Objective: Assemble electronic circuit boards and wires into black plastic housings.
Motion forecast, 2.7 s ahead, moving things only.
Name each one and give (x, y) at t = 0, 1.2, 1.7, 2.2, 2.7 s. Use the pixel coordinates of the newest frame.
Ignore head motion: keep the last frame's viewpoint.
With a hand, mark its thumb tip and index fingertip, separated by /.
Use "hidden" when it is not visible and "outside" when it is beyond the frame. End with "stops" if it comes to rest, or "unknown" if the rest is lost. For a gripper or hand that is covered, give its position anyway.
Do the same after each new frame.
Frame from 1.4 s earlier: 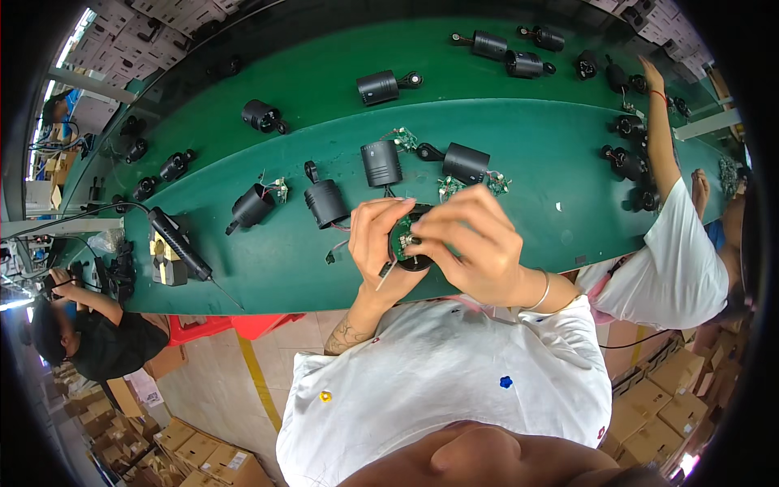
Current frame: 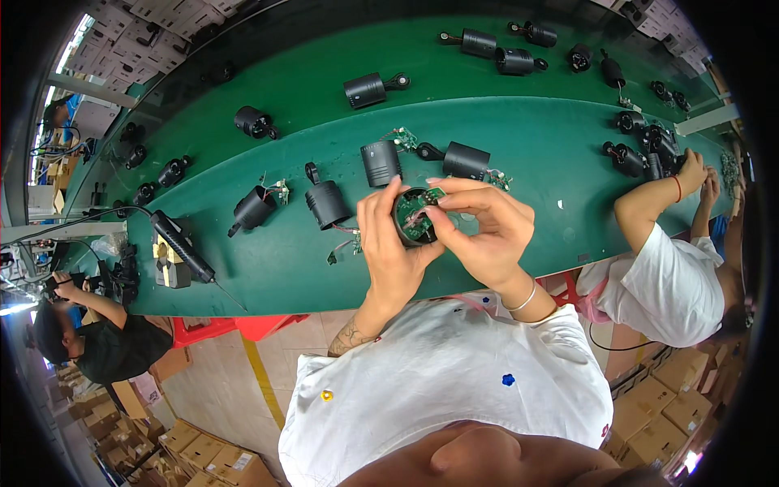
black cylindrical housing with wired green circuit board: (416, 217) (403, 239) (406, 245) (405, 244) (433, 127)
left hand: (441, 225)/(400, 176) (415, 228)/(389, 219) (406, 233)/(392, 225) (423, 237)/(388, 221) (346, 383)/(271, 298)
right hand: (425, 226)/(433, 206) (398, 256)/(397, 242) (393, 265)/(376, 214) (405, 269)/(383, 215) (435, 144)/(432, 100)

